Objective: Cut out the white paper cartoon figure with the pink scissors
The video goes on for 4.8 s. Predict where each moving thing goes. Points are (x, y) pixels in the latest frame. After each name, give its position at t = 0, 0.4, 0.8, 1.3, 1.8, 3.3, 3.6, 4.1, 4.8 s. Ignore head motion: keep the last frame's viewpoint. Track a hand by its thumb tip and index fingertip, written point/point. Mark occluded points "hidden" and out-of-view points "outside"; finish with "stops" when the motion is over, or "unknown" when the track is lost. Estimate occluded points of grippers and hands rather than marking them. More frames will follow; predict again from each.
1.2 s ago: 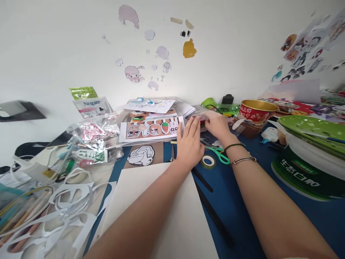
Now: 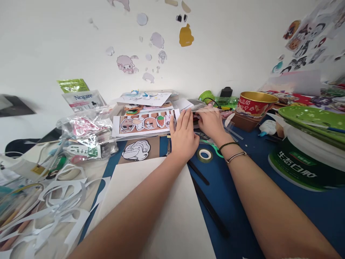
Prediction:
right hand: (201, 118)/(195, 114) (202, 118)/(195, 113) (202, 117)/(195, 109) (202, 119)/(193, 109) (201, 118)/(194, 112) (205, 111)/(202, 112) (206, 107)/(201, 108) (205, 118)/(197, 116) (201, 112)/(195, 112)

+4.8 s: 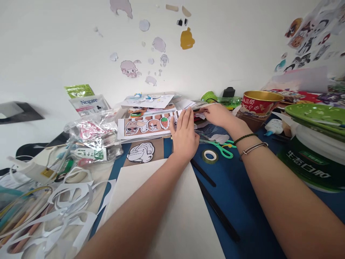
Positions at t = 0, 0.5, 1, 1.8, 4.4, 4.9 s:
left hand: (190, 133)/(194, 111) (191, 133)/(193, 111) (193, 133)/(194, 113) (191, 133)/(192, 112) (204, 117)/(197, 109) (205, 124)/(200, 117)
right hand: (205, 113)/(198, 112) (203, 115)/(200, 114) (202, 119)/(203, 117) (206, 120)/(197, 117) (202, 107)/(202, 109) (200, 105)/(200, 106)

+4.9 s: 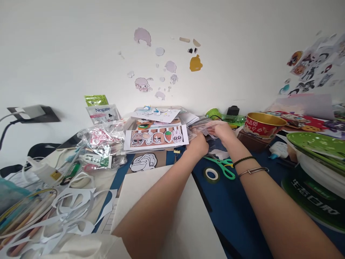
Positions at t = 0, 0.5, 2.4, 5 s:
clear plastic sleeve with dark red sheets: (205, 127) (204, 129) (212, 130) (213, 128)
left hand: (208, 141)/(204, 133) (208, 142)/(204, 135) (211, 124)/(208, 125) (207, 123)/(208, 125)

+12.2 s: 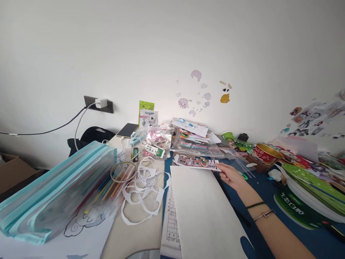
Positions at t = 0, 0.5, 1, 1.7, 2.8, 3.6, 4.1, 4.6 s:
right hand: (213, 162)/(213, 165) (212, 164)/(207, 161) (202, 165)/(199, 152) (200, 157)/(196, 147) (199, 153)/(195, 142) (200, 150)/(197, 136) (202, 149)/(197, 136) unknown

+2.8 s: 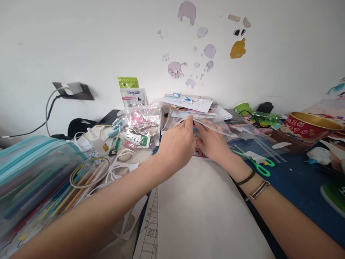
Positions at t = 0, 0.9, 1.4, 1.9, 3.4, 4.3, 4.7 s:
clear bag of multicolored paper: (198, 125) (198, 125) (198, 125) (198, 124) (194, 127) (192, 125) (191, 125)
left hand: (186, 135)/(190, 120) (186, 134)/(190, 115) (185, 132)/(190, 113) (186, 134)/(190, 113) (176, 129)/(189, 112) stops
right hand: (200, 137)/(194, 122) (201, 133)/(195, 113) (204, 132)/(195, 114) unknown

